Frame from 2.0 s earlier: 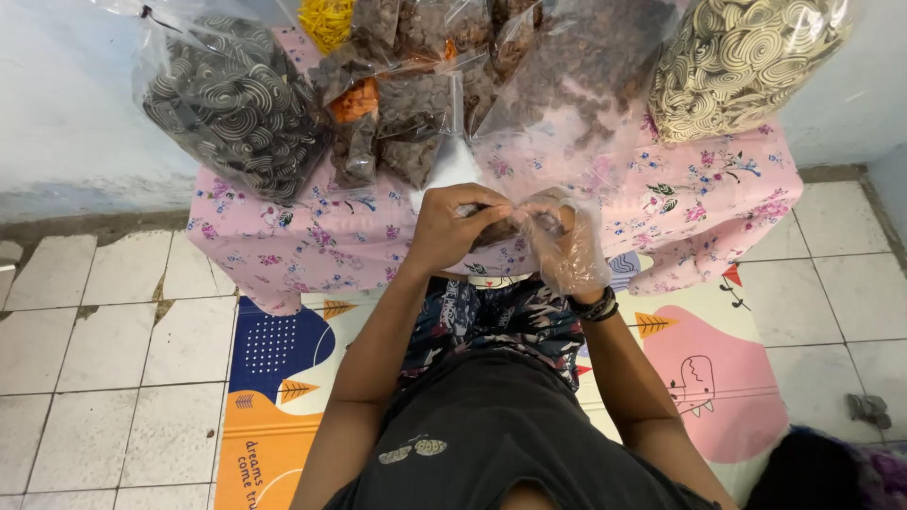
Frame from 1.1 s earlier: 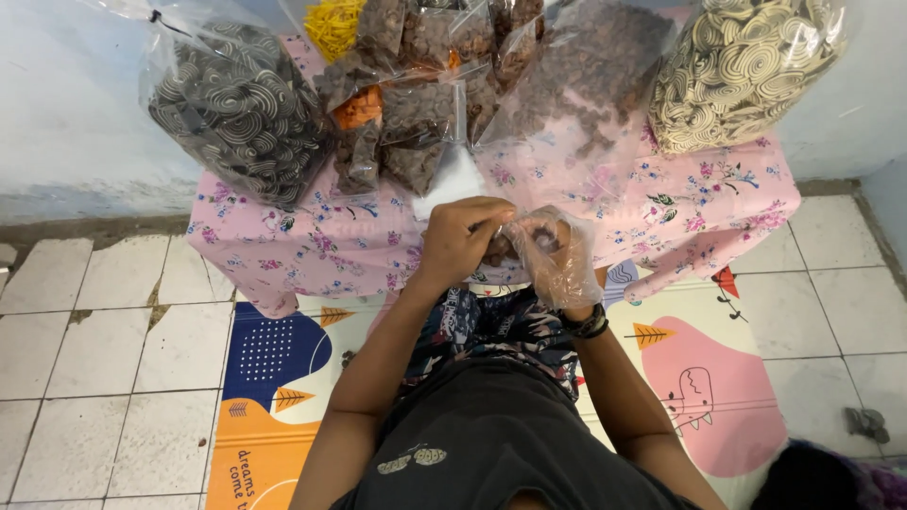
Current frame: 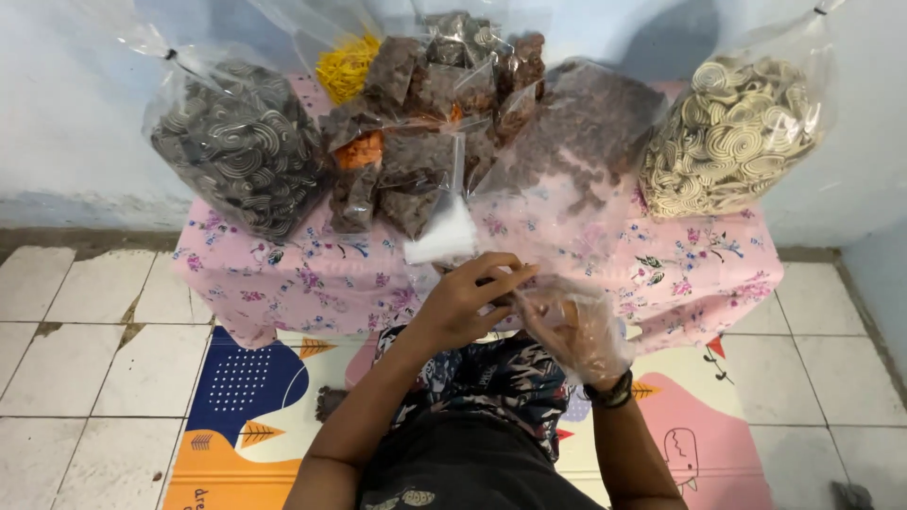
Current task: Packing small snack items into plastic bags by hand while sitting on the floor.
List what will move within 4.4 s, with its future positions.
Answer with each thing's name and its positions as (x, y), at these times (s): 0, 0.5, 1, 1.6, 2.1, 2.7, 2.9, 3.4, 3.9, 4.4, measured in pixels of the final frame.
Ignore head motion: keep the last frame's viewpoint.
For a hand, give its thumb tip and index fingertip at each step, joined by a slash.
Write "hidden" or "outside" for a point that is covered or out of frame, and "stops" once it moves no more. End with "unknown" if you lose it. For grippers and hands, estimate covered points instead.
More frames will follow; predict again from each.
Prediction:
small zip bag filled with brown snacks: (493, 288) (476, 295) (470, 298) (458, 264) (455, 131) stops
left hand: (512, 302)/(533, 269) (524, 320)/(538, 306) (515, 319)/(529, 312) (508, 282)/(510, 274) (484, 175)/(480, 117) (463, 273)/(464, 269) (463, 269)/(462, 266) (463, 293)/(443, 258) (462, 295)/(445, 265) (459, 297)/(439, 260)
right hand: (525, 302)/(537, 284) (542, 334)/(549, 316) (534, 334)/(534, 320) (528, 326)/(526, 323) (505, 322)/(502, 314) (464, 284)/(468, 274) (456, 276)/(457, 268) (447, 265)/(450, 259) (453, 260)/(458, 257) (458, 251)/(465, 249)

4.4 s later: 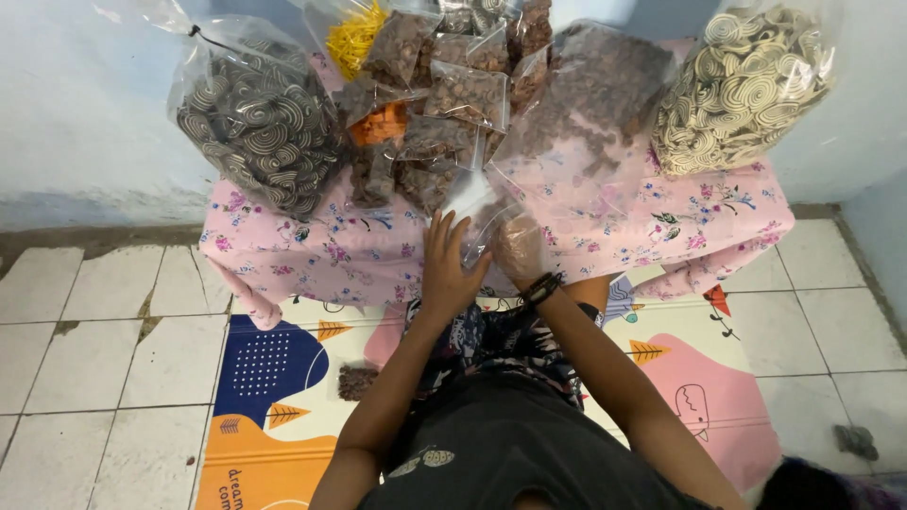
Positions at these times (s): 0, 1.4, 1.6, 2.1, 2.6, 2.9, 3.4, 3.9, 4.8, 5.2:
small clear zip bag: hidden (464, 221) (463, 222) (468, 220) (483, 221) (488, 218) (493, 223) (486, 221) (504, 249) (532, 261)
left hand: (491, 254)/(470, 220) (487, 252)/(472, 212) (485, 259)/(472, 212) (490, 262)/(478, 219) (487, 252)/(487, 225) (496, 254)/(490, 225) (497, 252)/(486, 221) (500, 261)/(481, 222) (502, 261)/(476, 219) (530, 280)/(515, 246)
right hand: (482, 215)/(488, 212) (478, 200)/(488, 203) (465, 199)/(476, 204) (485, 210)/(496, 217) (488, 219)/(501, 229) (493, 228)/(500, 226) (488, 223)/(494, 224) (499, 212)/(504, 216) (531, 245)/(540, 233) (560, 255)/(573, 244)

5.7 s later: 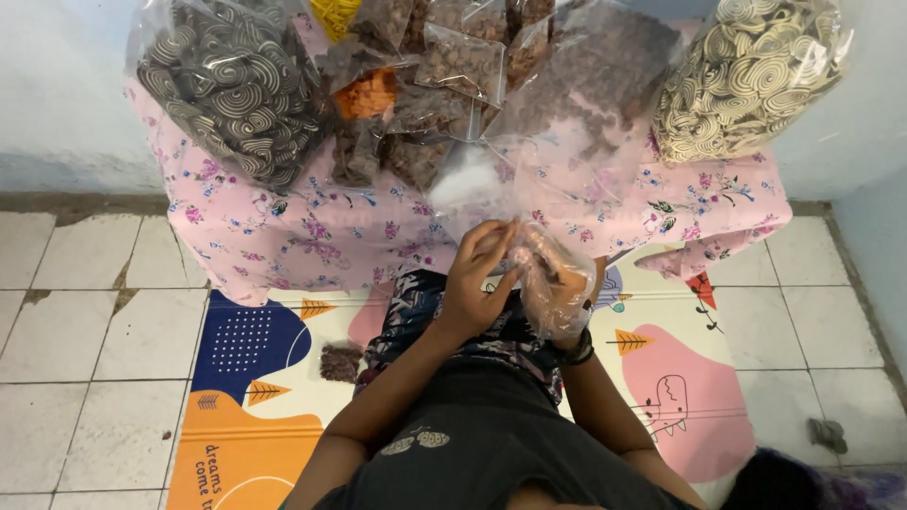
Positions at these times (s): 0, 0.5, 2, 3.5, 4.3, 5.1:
small clear zip bag: (496, 227) (481, 222) (486, 222) (488, 227) (509, 236) (499, 199)
left hand: (517, 266)/(512, 223) (508, 261)/(502, 223) (499, 252)/(506, 235) (495, 251)/(499, 242) (529, 268)/(545, 209) (508, 241)/(504, 167)
right hand: (509, 261)/(517, 247) (502, 250)/(510, 232) (508, 256)/(506, 240) (482, 244)/(498, 219) (503, 254)/(503, 248) (529, 168)/(566, 151)

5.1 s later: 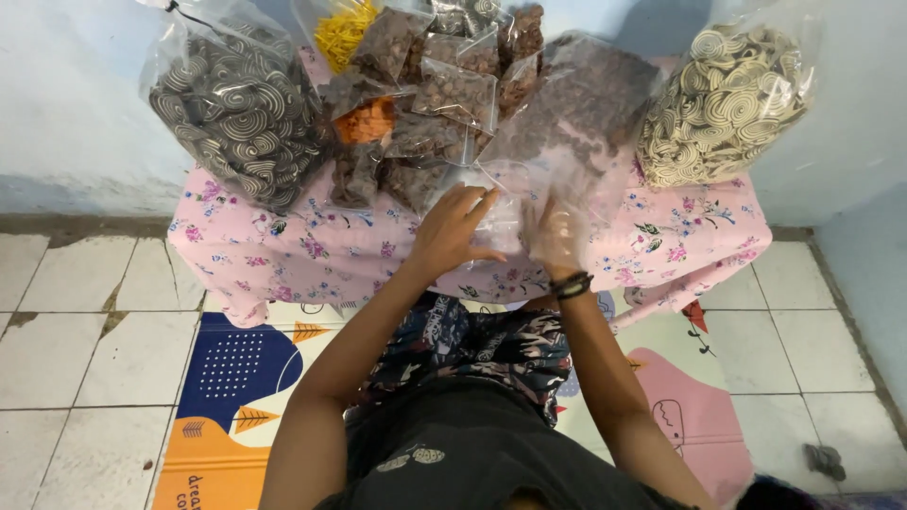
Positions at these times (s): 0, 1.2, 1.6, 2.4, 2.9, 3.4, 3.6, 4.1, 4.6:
large clear bag of brown snack pieces: (570, 120) (567, 107) (558, 105) (573, 111) (571, 120) (571, 133) (570, 131) (564, 124) (564, 124)
left hand: (505, 262)/(500, 191) (506, 262)/(490, 198) (513, 263)/(492, 200) (518, 258)/(497, 183) (524, 249)/(507, 185) (521, 244)/(505, 187) stops
right hand: (524, 193)/(559, 177) (514, 125)/(548, 103) (508, 133)/(539, 110) (507, 178)/(540, 165) (531, 198)/(544, 182) (526, 198)/(530, 181) (523, 195)/(530, 184) (513, 194)/(518, 181) (513, 203)/(513, 190)

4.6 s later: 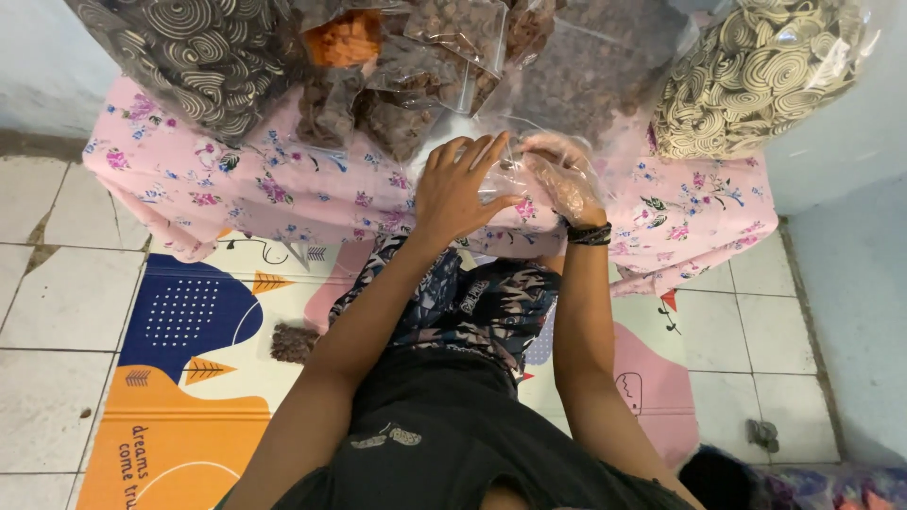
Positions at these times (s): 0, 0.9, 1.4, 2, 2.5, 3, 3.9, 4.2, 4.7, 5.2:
right hand: (516, 155)/(516, 140) (532, 146)/(542, 138) (540, 149)/(551, 144) (517, 161)/(526, 146) (501, 180)/(500, 152) (518, 154)/(525, 150) (505, 143)/(522, 149) (508, 148)/(535, 152) (507, 145)/(529, 151) (504, 141)/(518, 147)

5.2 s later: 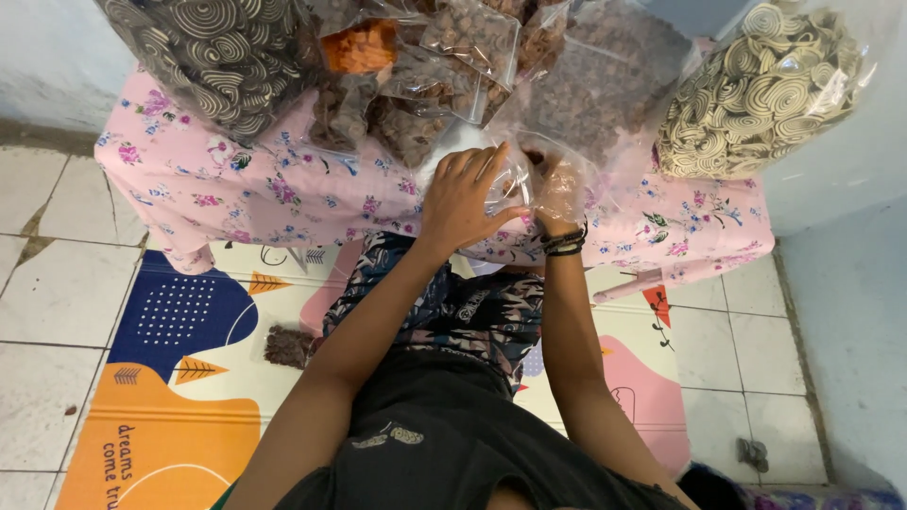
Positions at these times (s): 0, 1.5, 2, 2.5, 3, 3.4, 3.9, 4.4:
left hand: (528, 209)/(507, 144) (528, 214)/(510, 144) (526, 214)/(507, 143) (528, 214)/(509, 143) (526, 213)/(514, 145) (524, 213)/(518, 148) (523, 214)/(525, 150) (525, 218)/(528, 154)
right hand: (511, 154)/(524, 160) (527, 159)/(548, 160) (532, 160)/(537, 153) (532, 168)/(533, 161) (533, 166)/(533, 161) (528, 164)/(531, 160) (533, 158)/(529, 164) (535, 150)/(528, 155)

